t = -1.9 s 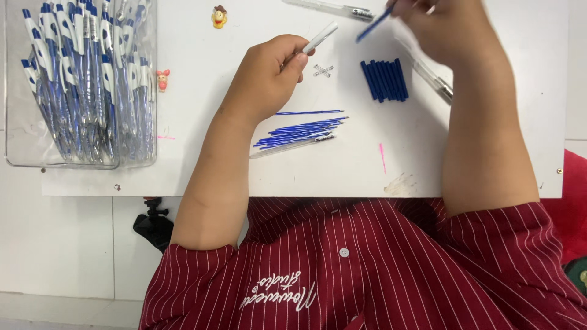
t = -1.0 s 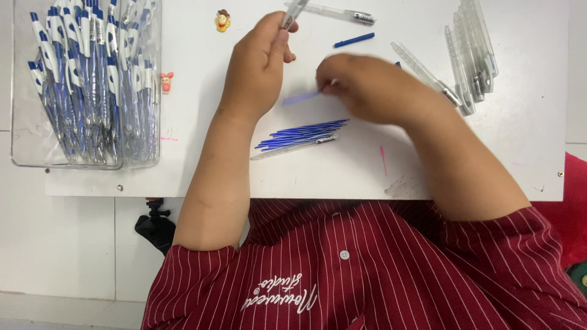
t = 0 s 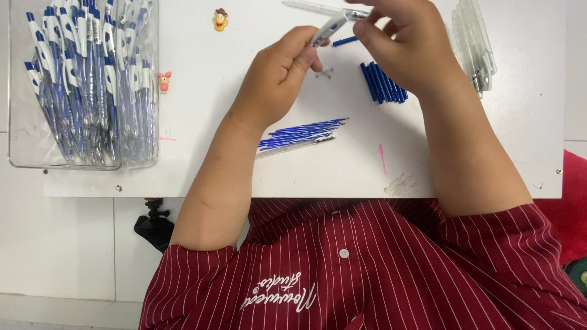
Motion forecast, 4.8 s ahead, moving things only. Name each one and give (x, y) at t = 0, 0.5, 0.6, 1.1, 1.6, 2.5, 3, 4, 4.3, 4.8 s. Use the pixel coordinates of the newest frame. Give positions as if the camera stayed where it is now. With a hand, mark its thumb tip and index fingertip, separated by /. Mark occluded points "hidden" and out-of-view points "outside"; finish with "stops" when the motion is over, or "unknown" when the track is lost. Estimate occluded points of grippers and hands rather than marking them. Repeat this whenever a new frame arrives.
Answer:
clear pen barrel with white clip: (313, 44) (303, 38) (302, 38) (309, 45) (316, 50) (311, 50) (70, 40) hidden hidden hidden
blue pen plunger: (349, 40) (355, 21) (359, 13) (367, 9) (358, 23) hidden hidden hidden hidden hidden
clear pen barrel with white clip: (425, 74) (425, 74) (425, 74) (425, 74) (425, 74) (425, 74) (425, 74) (420, 68) (430, 46) (338, 46)
left hand: (312, 49)/(327, 44) (298, 45)/(309, 37) (297, 46)/(306, 40) (303, 48)/(309, 56) (311, 56)/(320, 60) (309, 56)/(314, 63) (78, 54)/(63, 8) (82, 83)/(83, 87) (83, 74)/(75, 67) (310, 62)/(332, 32)
right hand: (360, 24)/(345, 2) (370, 24)/(366, 22) (377, 13)/(369, 10) (380, 6)/(377, 9) (358, 27)/(357, 16) (359, 24)/(354, 41) unknown

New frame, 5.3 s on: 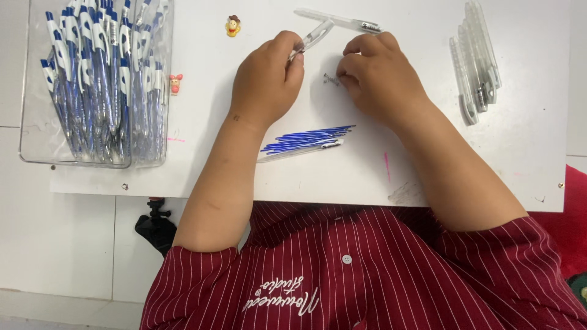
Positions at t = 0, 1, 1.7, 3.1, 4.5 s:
clear pen barrel with white clip: (301, 48) (313, 64) (301, 44) (340, 78) (320, 60)
small metal spring: (334, 80) (354, 49) hidden hidden hidden
thin blue ink refill: hidden hidden hidden (455, 24) (336, 49)
left hand: (293, 57)/(296, 49) (311, 67)/(319, 60) (296, 47)/(306, 41) (347, 81)/(354, 75) (319, 63)/(325, 58)
right hand: (346, 74)/(341, 72) (374, 45)/(369, 46) (328, 112)/(326, 106) (431, 32)/(451, 22) (410, 62)/(412, 59)

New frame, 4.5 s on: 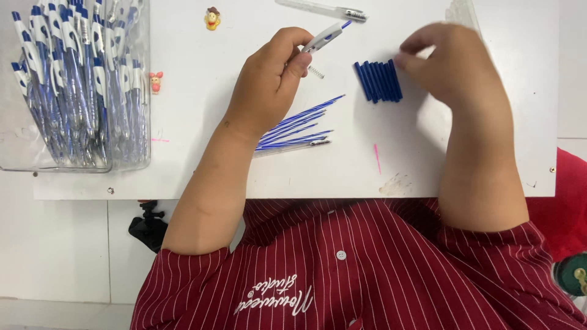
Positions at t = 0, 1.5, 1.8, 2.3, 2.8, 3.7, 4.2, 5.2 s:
clear pen barrel with white clip: (304, 51) (322, 68) (319, 69) (324, 74) (324, 73) (11, 52) hidden hidden
blue pen plunger: (396, 79) (387, 32) (385, 37) (372, 49) hidden hidden hidden hidden
left hand: (304, 55)/(311, 49) (322, 73)/(331, 65) (320, 73)/(329, 67) (320, 85)/(331, 91) (321, 86)/(329, 87) (29, 51)/(22, 23) (24, 71)/(9, 53) (283, 38)/(291, 35)
right hand: (399, 51)/(401, 48) (420, 12)/(420, 14) (412, 16)/(413, 16) (382, 32)/(386, 37) (367, 44)/(368, 54) outside (430, 5)/outside (434, 38)/(452, 37)

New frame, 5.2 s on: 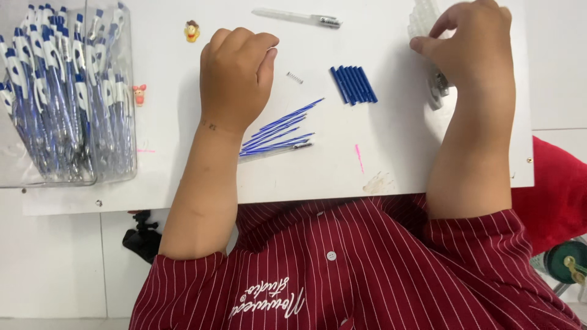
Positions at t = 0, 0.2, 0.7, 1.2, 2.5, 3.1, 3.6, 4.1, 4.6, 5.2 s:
clear pen barrel with white clip: (431, 78) (430, 85) (413, 67) (353, 64) (292, 68) (263, 41) (259, 41) (291, 62) (296, 69) (293, 63)
small metal spring: (294, 78) (294, 78) (294, 78) hidden (326, 52) hidden hidden hidden hidden hidden
thin blue ink refill: hidden hidden hidden hidden hidden hidden (301, 102) (380, 31) (332, 57) (307, 57)
left hand: (266, 48)/(273, 45) (258, 51)/(266, 51) (263, 52)/(269, 54) (327, 89)/(334, 48) (293, 74)/(308, 55) (265, 43)/(273, 44) (260, 41)/(268, 42) (293, 66)/(297, 70) (297, 70)/(306, 72) (294, 67)/(301, 66)
right hand: (414, 42)/(431, 40) (405, 53)/(417, 55) (406, 48)/(415, 53) (354, 31)/(357, 19) (342, 48)/(332, 47) (311, 98)/(306, 86) (316, 95)/(314, 93) (373, 35)/(386, 28) (336, 66)/(334, 52) (336, 55)/(337, 53)

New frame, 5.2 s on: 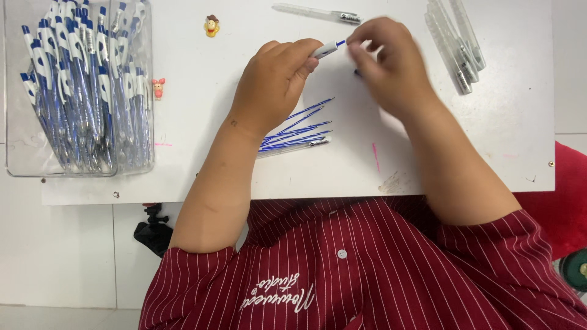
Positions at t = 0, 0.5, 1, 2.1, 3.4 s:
clear pen barrel with white clip: (312, 56) (313, 59) (316, 62) (321, 74) (320, 76)
blue pen plunger: hidden (381, 32) (368, 41) (360, 44) (360, 48)
left hand: (313, 60)/(319, 59) (313, 64)/(323, 61) (315, 67)/(322, 69) (321, 85)/(332, 91) (318, 86)/(331, 92)
right hand: (354, 48)/(355, 46) (398, 24)/(401, 16) (380, 36)/(386, 30) (367, 39)/(360, 36) (367, 38)/(371, 52)

